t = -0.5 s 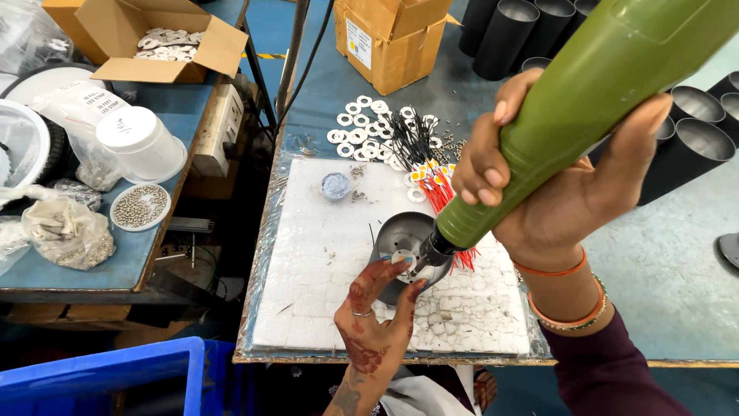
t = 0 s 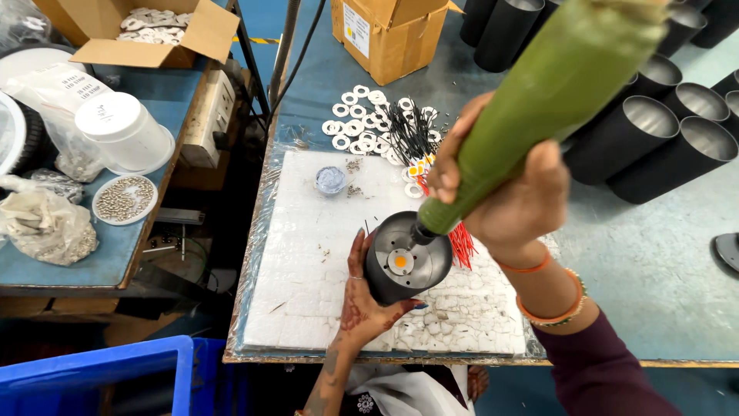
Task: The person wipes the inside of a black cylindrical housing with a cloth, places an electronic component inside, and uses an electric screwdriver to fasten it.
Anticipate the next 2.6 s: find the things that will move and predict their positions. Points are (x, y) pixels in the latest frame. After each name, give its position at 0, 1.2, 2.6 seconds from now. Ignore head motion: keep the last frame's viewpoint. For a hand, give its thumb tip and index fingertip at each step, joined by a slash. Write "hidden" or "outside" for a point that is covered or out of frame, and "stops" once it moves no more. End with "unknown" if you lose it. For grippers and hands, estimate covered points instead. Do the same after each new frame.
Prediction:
green electric screwdriver: (525, 116) (433, 170) (636, 165)
black cylindrical housing with LED: (408, 258) (406, 267) (420, 286)
left hand: (425, 304)/(357, 228) (423, 296)/(375, 232) (423, 317)/(384, 251)
right hand: (559, 146)/(466, 139) (436, 217)/(394, 185) outside/(623, 157)

